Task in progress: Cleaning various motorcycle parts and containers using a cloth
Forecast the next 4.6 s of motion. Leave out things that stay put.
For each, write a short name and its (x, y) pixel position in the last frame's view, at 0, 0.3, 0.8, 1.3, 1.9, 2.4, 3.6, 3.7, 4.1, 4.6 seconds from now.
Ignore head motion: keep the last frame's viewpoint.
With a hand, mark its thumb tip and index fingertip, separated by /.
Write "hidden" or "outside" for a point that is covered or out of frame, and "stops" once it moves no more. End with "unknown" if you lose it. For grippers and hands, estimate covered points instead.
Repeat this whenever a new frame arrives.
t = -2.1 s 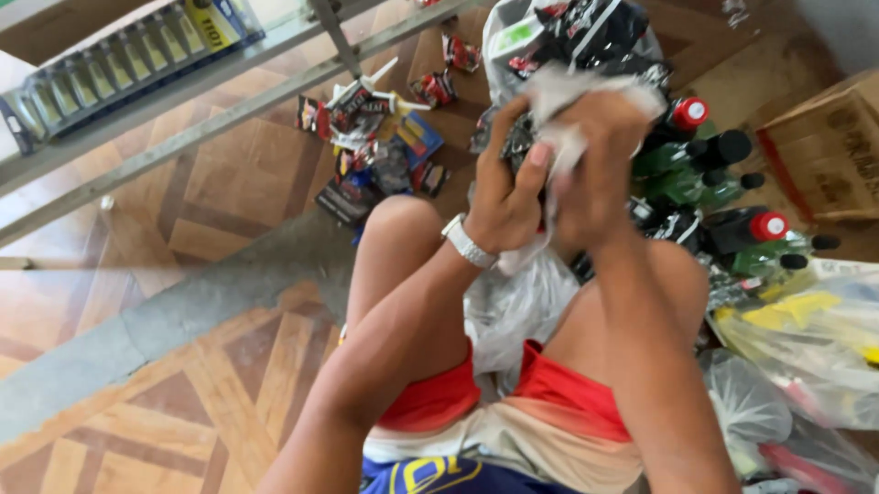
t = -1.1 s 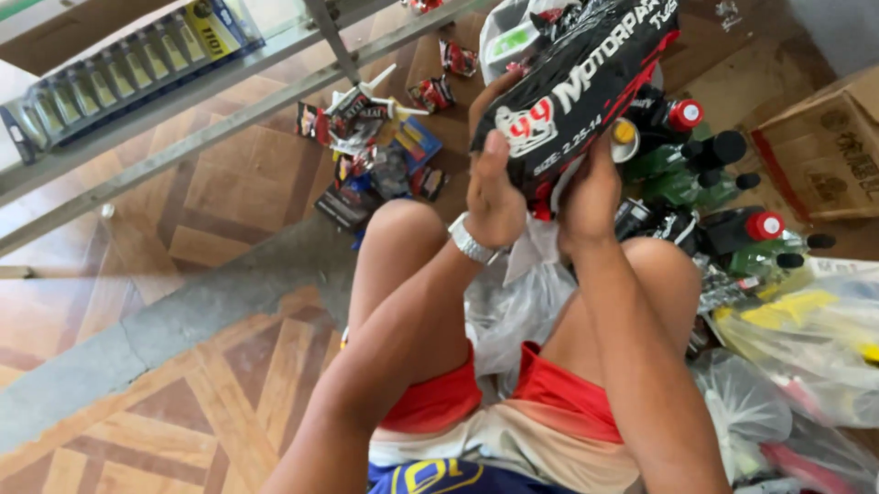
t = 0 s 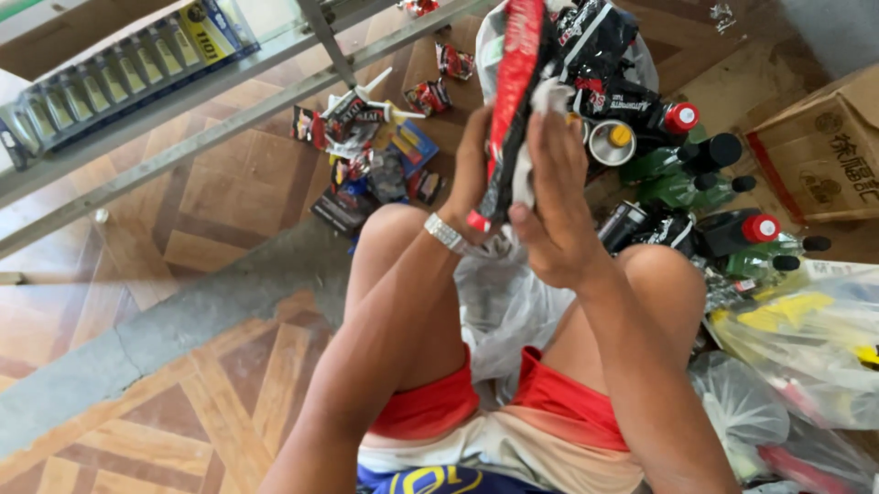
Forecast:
white cloth: (536, 144) (548, 143) (507, 192) (609, 207) (526, 220) (538, 230) (568, 150) (599, 156) (515, 234) (583, 199)
black and red inner tube package: (511, 110) (513, 109) (478, 97) (588, 152) (497, 104) (502, 118) (518, 110) (553, 136) (496, 112) (501, 114)
left hand: (485, 113)/(515, 107) (482, 116)/(500, 96) (469, 125)/(487, 89) (564, 149)/(592, 153) (507, 115)/(510, 103) (479, 83)/(479, 81) (521, 97)/(513, 90) (555, 140)/(547, 116) (505, 94)/(482, 93) (487, 88)/(492, 79)
right hand: (514, 206)/(534, 123) (536, 189)/(556, 112) (516, 202)/(514, 157) (629, 133)/(644, 64) (550, 146)/(543, 103) (560, 158)/(546, 162) (540, 180)/(560, 112) (569, 162)/(566, 118) (512, 179)/(496, 170) (648, 126)/(612, 150)

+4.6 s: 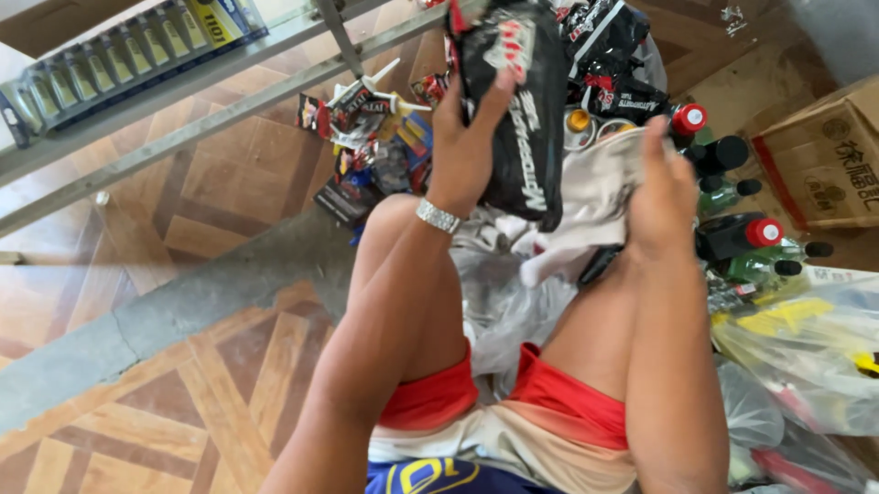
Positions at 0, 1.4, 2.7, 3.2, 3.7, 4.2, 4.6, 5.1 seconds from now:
white cloth: (593, 199) (662, 161) (625, 112) (689, 148) (666, 211) (523, 261) (662, 218) hidden
black and red inner tube package: (515, 110) (569, 236) (576, 166) (598, 180) (610, 167) (503, 113) (548, 128) (615, 186)
left hand: (503, 83)/(507, 75) (586, 179)/(576, 197) (549, 137)/(558, 147) (563, 148)/(557, 156) (564, 131)/(551, 145) (450, 70)/(476, 76) (513, 83)/(498, 95) (611, 187)/(594, 191)
right hand: (663, 127)/(624, 151) (623, 136)/(635, 154) (627, 133)/(608, 105) (657, 135)/(663, 125) (700, 146)/(712, 152) (567, 163)/(512, 167) (844, 166)/(757, 202) outside/(511, 434)

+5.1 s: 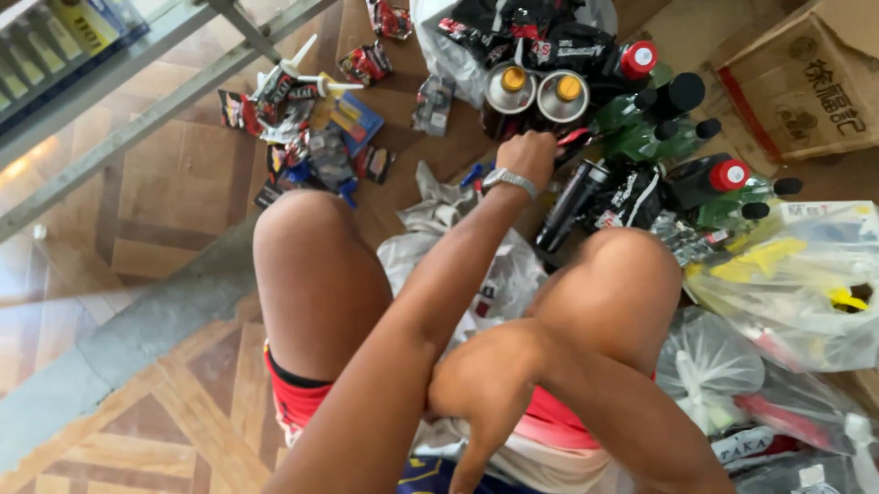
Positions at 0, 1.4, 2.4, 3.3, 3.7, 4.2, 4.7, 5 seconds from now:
white cloth: hidden (500, 181) (523, 98) (498, 94) (521, 80) (496, 121) (472, 118) (438, 133)
black and red inner tube package: (566, 148) (528, 200) stops
blue elbow-shaped spark plug cap: hidden hidden (285, 167) (310, 92) (423, 61) (450, 144) hidden hidden
left hand: (557, 151)/(543, 157) (437, 189)/(408, 202) (328, 183)/(302, 189) (308, 100)/(311, 68) (444, 31)/(459, 8) (429, 101)/(432, 142) (395, 111)/(429, 73) (430, 125)/(425, 137)
right hand: (464, 493)/(463, 425) (488, 198)/(505, 159) (601, 66)/(594, 7) (563, 121)/(561, 56) (504, 98)/(499, 29) (462, 124)/(490, 111) (552, 87)/(497, 74) (456, 140)/(433, 94)

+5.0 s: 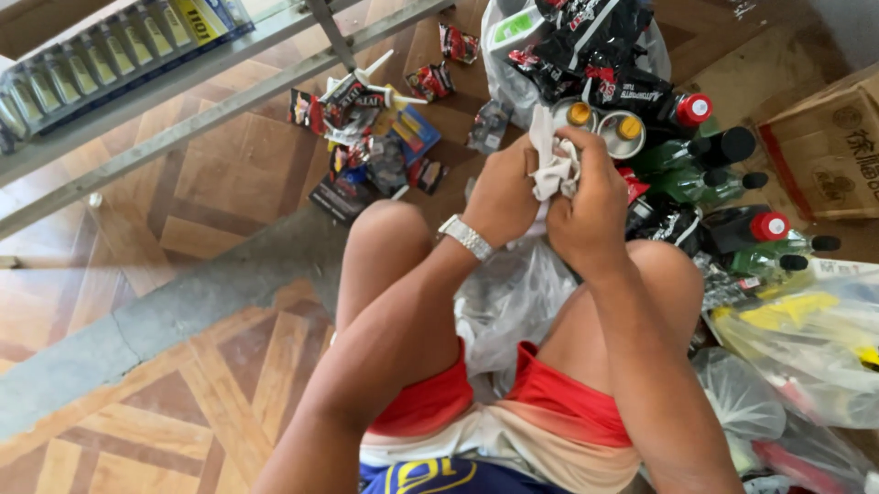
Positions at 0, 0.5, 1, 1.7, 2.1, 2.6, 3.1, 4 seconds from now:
white cloth: (552, 162) (579, 163) (599, 200) (575, 136) (596, 134) (609, 175) (601, 143) (565, 158)
blue elbow-shaped spark plug cap: hidden hidden (518, 104) (539, 142) (550, 162) (584, 148) (591, 151) hidden
left hand: (551, 155)/(540, 164) (561, 177)/(564, 159) (492, 81)/(502, 125) (559, 145)/(554, 140) (572, 164)/(581, 141) (563, 150)/(570, 144) (574, 162)/(578, 153) (550, 140)/(546, 161)
right hand: (565, 169)/(557, 130) (579, 156)/(603, 141) (678, 164)/(658, 166) (630, 162)/(579, 107) (602, 144)/(593, 122) (636, 139)/(607, 173) (620, 130)/(592, 136) (553, 170)/(596, 163)

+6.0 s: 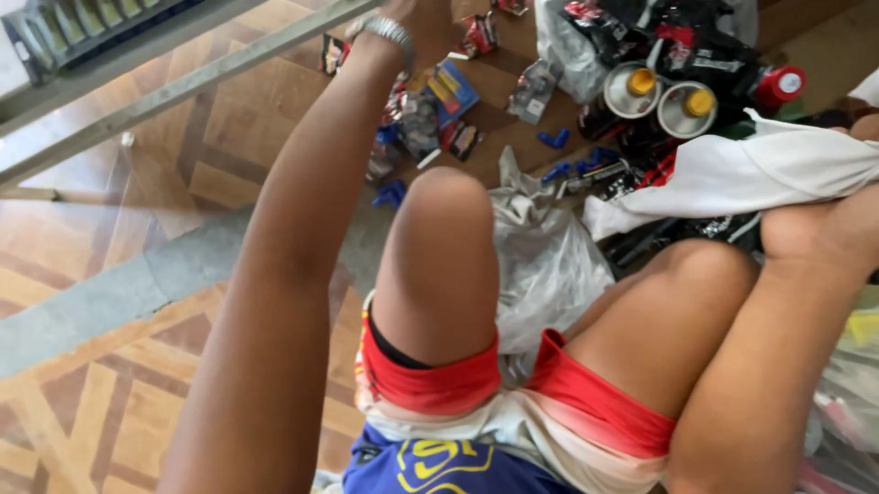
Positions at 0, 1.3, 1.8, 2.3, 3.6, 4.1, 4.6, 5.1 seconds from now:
white cloth: (749, 167) (764, 157) (764, 145) (762, 132) (636, 157) (664, 74) (629, 105) (609, 149)
small black and red parts packet with clear back: (418, 129) (418, 129) hidden hidden (587, 113) (567, 106) (611, 78) (597, 76)
left hand: (414, 64)/(420, 52) (391, 162)/(379, 136) (401, 146)/(393, 113) (401, 127)/(398, 120) (627, 96)/(598, 129) (575, 88)/(603, 115) (564, 89)/(591, 116) (521, 79)/(561, 106)
right hand: outside/(870, 152) outside outside/(857, 93) outside/(851, 83) (669, 110)/(671, 106) (600, 123)/(616, 79) (599, 132)/(605, 93) (613, 139)/(622, 113)

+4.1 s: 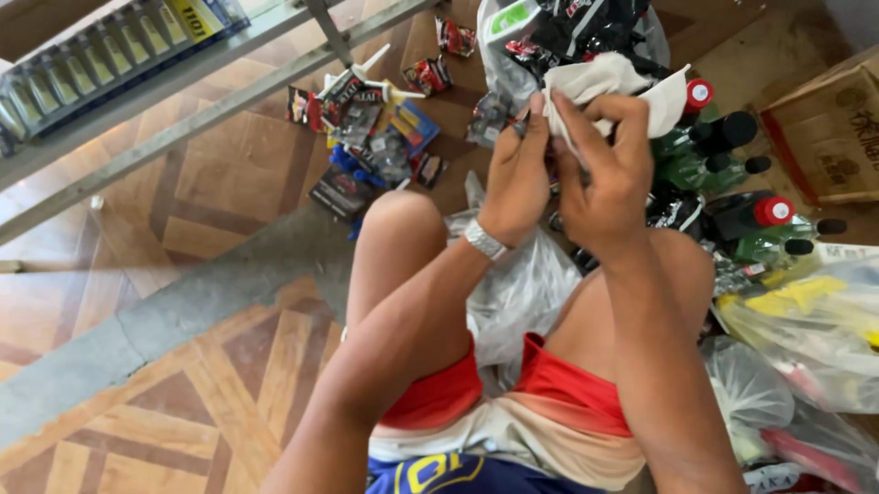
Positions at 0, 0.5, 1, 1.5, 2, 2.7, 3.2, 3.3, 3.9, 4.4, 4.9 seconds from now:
white cloth: (611, 89) (588, 117) (577, 155) (604, 152) (575, 157) (568, 152) (554, 138) (557, 120) (591, 124) (663, 103) (657, 110)
small black and red parts packet with clear back: (538, 121) (571, 97) (567, 94) (574, 90) (557, 97) (538, 147) (560, 88) (564, 76) (563, 89) (601, 114) (590, 109)
left hand: (541, 109)/(567, 131) (531, 112)/(557, 133) (495, 107)/(531, 126) (487, 101)/(546, 110) (496, 101)/(554, 118) (526, 96)/(531, 109) (507, 92)/(538, 123) (513, 93)/(549, 93) (513, 95)/(528, 68) (544, 109)/(578, 78) (522, 103)/(559, 71)
right hand: (566, 134)/(574, 97) (567, 141)/(567, 110) (579, 148)/(583, 124) (551, 143)/(555, 140) (588, 100)/(596, 99) (557, 136)/(564, 124) (547, 134)/(529, 101) (568, 117)/(559, 83) (616, 98)/(634, 72) (685, 77)/(700, 51) (674, 82)/(686, 45)

